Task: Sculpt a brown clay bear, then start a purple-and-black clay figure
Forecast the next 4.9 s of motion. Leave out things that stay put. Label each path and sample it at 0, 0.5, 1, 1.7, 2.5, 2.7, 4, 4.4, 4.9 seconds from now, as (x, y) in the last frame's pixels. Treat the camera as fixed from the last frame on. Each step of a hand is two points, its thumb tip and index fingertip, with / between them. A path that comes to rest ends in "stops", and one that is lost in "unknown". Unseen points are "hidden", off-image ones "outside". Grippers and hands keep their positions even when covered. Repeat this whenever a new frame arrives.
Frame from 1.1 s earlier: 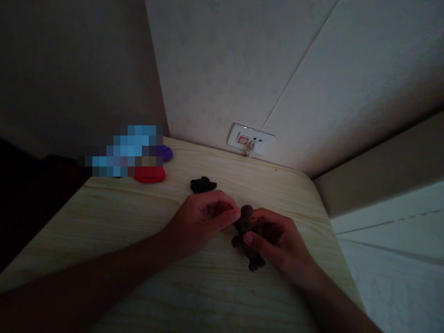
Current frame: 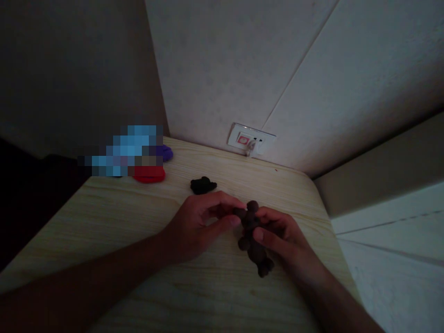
brown clay bear: (254, 239) (253, 240) (251, 237) (250, 235) (248, 221) (246, 221) (247, 215) (251, 214) (250, 212)
left hand: (240, 220)/(246, 210) (240, 221)/(245, 210) (242, 212)/(239, 210) (237, 205)/(236, 209) (252, 237)/(240, 208) (251, 237)/(241, 207) (247, 230)/(235, 198) (248, 232)/(236, 201) (248, 228)/(237, 202)
right hand: (251, 231)/(247, 225) (252, 232)/(247, 228) (249, 233)/(248, 225) (247, 232)/(247, 225) (242, 228)/(253, 195) (254, 217)/(259, 190) (246, 230)/(248, 203) (250, 225)/(251, 202) (249, 226)/(251, 201)

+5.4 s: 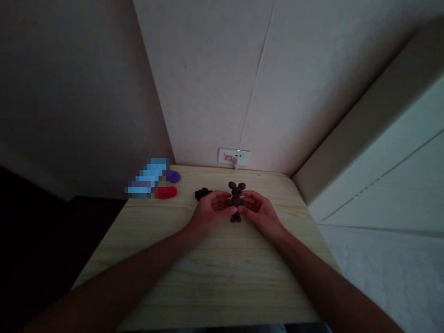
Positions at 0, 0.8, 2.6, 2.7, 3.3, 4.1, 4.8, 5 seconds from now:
brown clay bear: (236, 202) (273, 172) (266, 168) stops
black clay lump: (203, 193) (203, 193) (203, 193) (203, 193) (203, 193) (206, 196) (218, 196) (222, 195)
left hand: (238, 210)/(231, 198) (275, 181)/(270, 174) (267, 167)/(263, 164) (267, 173)/(260, 165) (216, 176)/(215, 182) (205, 197)/(209, 196) (218, 188)/(218, 198) (220, 190)/(222, 192)
right hand: (238, 210)/(239, 195) (274, 180)/(277, 167) unknown

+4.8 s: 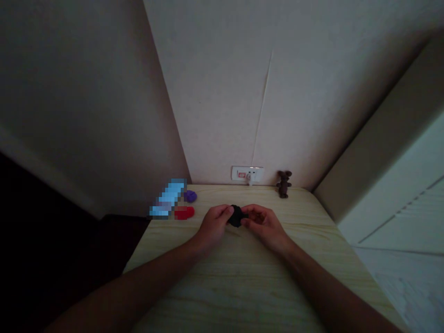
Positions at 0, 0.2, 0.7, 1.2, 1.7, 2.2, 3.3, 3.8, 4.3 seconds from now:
black clay lump: (235, 216) (239, 214) (241, 219) (240, 220) (238, 224) (239, 215) (237, 221) (237, 228) (239, 222)
left hand: (234, 207)/(235, 218) (236, 209)/(239, 211) (237, 213)/(241, 221) (241, 216)/(240, 217) (237, 209)/(236, 224) (241, 215)/(239, 220) (238, 215)/(240, 221) (237, 216)/(234, 229) (245, 221)/(241, 224)
right hand: (240, 222)/(240, 213) (240, 218)/(241, 210) (240, 220)/(243, 214) (238, 221)/(242, 216) (237, 222)/(238, 228) (239, 215)/(241, 211) (241, 214)/(247, 217) (235, 223)/(239, 221) (243, 211)/(244, 218)

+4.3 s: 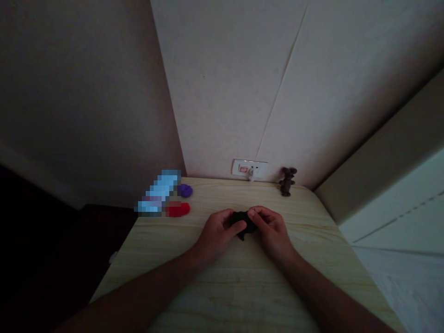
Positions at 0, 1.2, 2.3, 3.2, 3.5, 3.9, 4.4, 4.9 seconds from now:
black clay lump: (242, 223) (241, 224) (243, 233) (244, 234) (244, 228) (245, 229) (239, 229) (251, 226)
left hand: (250, 222)/(243, 225) (249, 222)/(246, 223) (245, 222)/(241, 219) (242, 219)/(242, 222) (242, 211)/(239, 215) (246, 220)/(238, 205) (242, 212)/(239, 206) (249, 234)/(241, 210)
right hand: (248, 211)/(247, 218) (240, 221)/(243, 209) (239, 222)/(240, 217) (241, 219)/(244, 224) (243, 216)/(247, 223) (244, 214)/(252, 226) (244, 222)/(243, 206) (242, 217)/(242, 221)

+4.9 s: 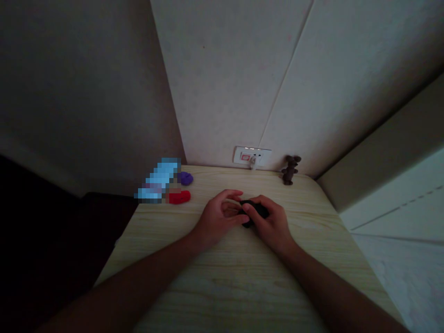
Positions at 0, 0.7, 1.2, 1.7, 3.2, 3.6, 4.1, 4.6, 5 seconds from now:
black clay lump: (253, 213) (250, 218) (240, 206) (242, 205) (239, 201) (239, 196) (243, 204) stops
left hand: (251, 220)/(242, 197) (256, 225)/(252, 207) (240, 201)/(241, 208) (242, 198)/(240, 205) (241, 206)/(240, 196) (239, 203)/(235, 196) (241, 209)/(239, 200) (245, 210)/(244, 203) (244, 207)/(243, 209)
right hand: (243, 205)/(244, 208) (259, 193)/(256, 198) (239, 211)/(247, 196) (246, 204)/(245, 197) (244, 208)/(245, 196) (240, 211)/(244, 192) (242, 210)/(241, 204) (244, 211)/(243, 210) (238, 213)/(247, 206)

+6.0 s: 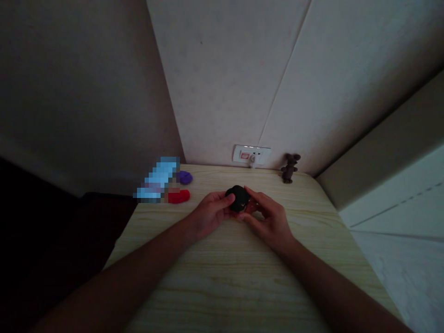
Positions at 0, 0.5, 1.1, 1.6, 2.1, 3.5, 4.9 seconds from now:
left hand: (238, 197)/(243, 199) (243, 200)/(248, 194) (245, 209)/(250, 199) (239, 209)/(249, 205) (233, 204)/(242, 192) (239, 201)/(247, 202) (245, 202)/(243, 194)
right hand: (240, 213)/(242, 188) (239, 214)/(244, 196) (240, 214)/(246, 205) (243, 208)/(248, 211) (240, 212)/(239, 215) (241, 206)/(242, 206) (244, 199)/(245, 195)

